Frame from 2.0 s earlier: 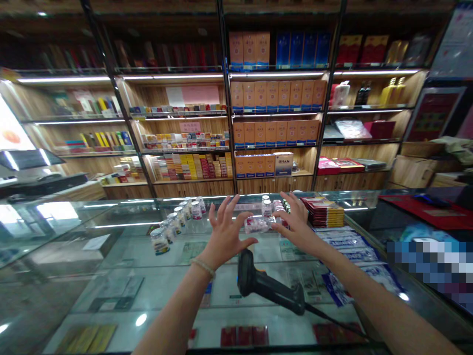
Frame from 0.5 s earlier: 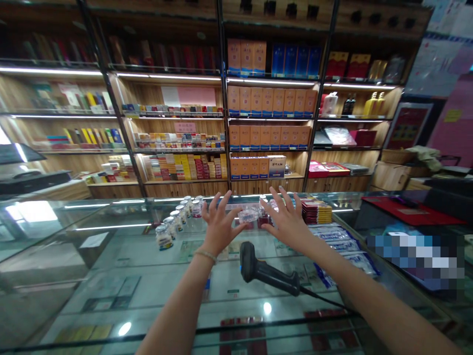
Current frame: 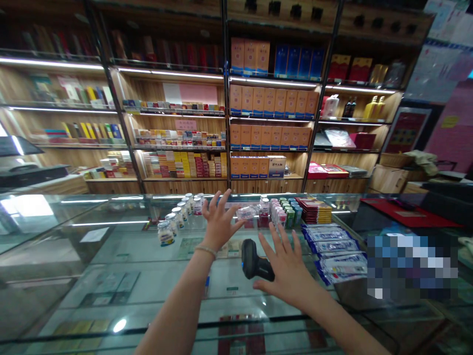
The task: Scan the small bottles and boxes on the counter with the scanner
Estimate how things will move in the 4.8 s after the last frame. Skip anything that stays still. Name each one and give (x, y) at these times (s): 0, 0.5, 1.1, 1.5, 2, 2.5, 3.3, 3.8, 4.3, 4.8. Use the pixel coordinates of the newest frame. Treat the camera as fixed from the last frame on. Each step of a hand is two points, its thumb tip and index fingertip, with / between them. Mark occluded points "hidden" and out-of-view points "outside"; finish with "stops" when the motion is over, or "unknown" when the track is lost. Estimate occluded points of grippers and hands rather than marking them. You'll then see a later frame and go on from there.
black handheld barcode scanner: (260, 266) (258, 264) (267, 259) (268, 254) (268, 256) (266, 255) (261, 263) (261, 267) (269, 270) (269, 270)
right hand: (253, 282)/(258, 237) (255, 275)/(262, 261) (271, 271)/(266, 248) (270, 268)/(266, 248) (271, 269)/(268, 248) (269, 267)/(264, 249) (260, 275)/(266, 259) (260, 283)/(264, 264) (259, 217)/(264, 203) (262, 206)/(265, 208)

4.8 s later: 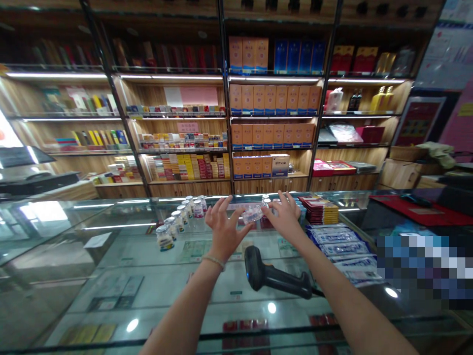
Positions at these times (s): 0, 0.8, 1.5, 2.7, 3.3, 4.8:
small white bottle with purple-pink label: (252, 214) (259, 220) (258, 214) (264, 208) (264, 214) (266, 215)
left hand: (251, 222)/(244, 212) (256, 229)/(254, 214) (258, 225)/(250, 218) (262, 215)/(260, 215) (263, 222)/(261, 222) (264, 219)/(266, 208)
right hand: (263, 207)/(266, 210) (266, 219)/(264, 211) (265, 212)/(267, 212) (268, 205)/(271, 204) (271, 215)/(272, 211) (269, 214)/(272, 207)

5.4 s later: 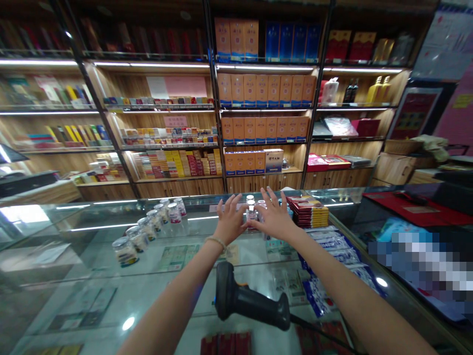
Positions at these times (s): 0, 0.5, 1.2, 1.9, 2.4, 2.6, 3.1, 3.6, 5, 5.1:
left hand: (246, 221)/(248, 209) (245, 221)/(248, 207) (244, 222)/(246, 205) (231, 221)/(231, 198) (206, 223)/(206, 202) (199, 226)/(200, 207) (168, 222)/(163, 204) (149, 220)/(153, 204) (160, 223)/(168, 214) (158, 222)/(168, 215)
right hand: (248, 220)/(255, 208) (254, 210)/(254, 207) (252, 213)/(253, 205) (250, 217)/(250, 198) (249, 221)/(247, 203) (243, 221)/(241, 205) (209, 225)/(210, 210) (183, 221)/(186, 205) (173, 221)/(174, 211) (173, 219)/(174, 212)

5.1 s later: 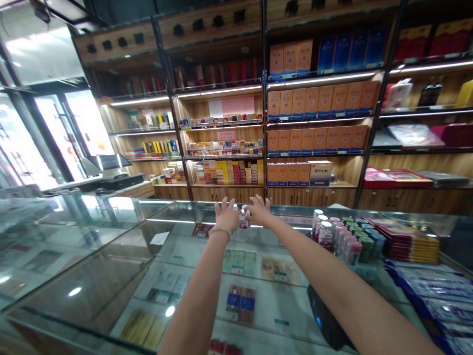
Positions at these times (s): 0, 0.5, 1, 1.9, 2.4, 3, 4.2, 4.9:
small white bottle with purple-pink label: (245, 219) (244, 219) (252, 232) (266, 247) (265, 247) (290, 221) (328, 240) (326, 241)
left hand: (237, 219)/(241, 214) (235, 221)/(240, 216) (247, 228)/(249, 222) (261, 256)/(260, 236) (266, 258)/(260, 253) (288, 231)/(283, 229) (321, 244)/(320, 243) (322, 243)/(321, 237)
right hand: (245, 219)/(244, 213) (242, 219)/(244, 214) (252, 228)/(254, 223) (271, 251)/(270, 237) (271, 253)/(271, 245) (298, 225)/(295, 220) (339, 243)/(334, 225) (348, 245)/(342, 233)

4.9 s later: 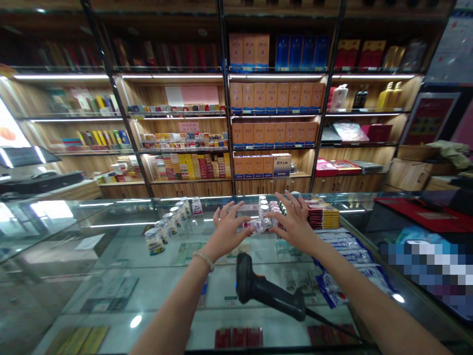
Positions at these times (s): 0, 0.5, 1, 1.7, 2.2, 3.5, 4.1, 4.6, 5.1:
black handheld barcode scanner: (263, 289) (263, 289) (263, 289) (263, 289) (263, 289) (256, 280) (277, 269) (271, 282) (275, 280)
small white bottle with purple-pink label: (256, 226) (256, 221) (256, 223) (252, 219) (248, 219) (246, 219) (245, 217) stops
left hand: (251, 228)/(252, 223) (254, 232)/(247, 216) (255, 232)/(248, 217) (250, 228)/(245, 216) (248, 227)/(242, 214) (246, 226)/(240, 215) unknown
right hand: (272, 227)/(268, 217) (270, 220)/(271, 217) (272, 219)/(273, 223) (268, 215)/(269, 213) (255, 282)/(260, 241) (258, 293)/(257, 273) (270, 293)/(265, 275) (268, 310)/(269, 281) (273, 302)/(272, 274)

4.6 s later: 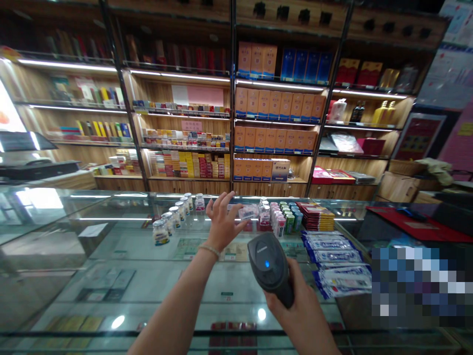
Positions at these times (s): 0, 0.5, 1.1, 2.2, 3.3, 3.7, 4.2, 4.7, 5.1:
black handheld barcode scanner: (273, 271) (276, 270) (271, 256) (258, 274) (266, 281) stops
small white bottle with purple-pink label: (248, 212) (248, 211) (247, 212) (247, 212) (249, 213) (254, 214) (265, 217) stops
left hand: (247, 219)/(242, 208) (248, 219)/(242, 208) (247, 219)/(241, 208) (246, 218)/(241, 208) (249, 218)/(243, 208) (252, 222)/(248, 211) (264, 227)/(257, 222) (263, 227)/(259, 223) (264, 226)/(261, 222)
right hand: (272, 293)/(272, 269) (276, 287)/(275, 263) (280, 269)/(273, 249) (257, 290)/(261, 268) (263, 215)/(263, 204) (268, 216)/(267, 207) (272, 212)/(271, 207) (270, 214)/(268, 205) (267, 217)/(267, 214)

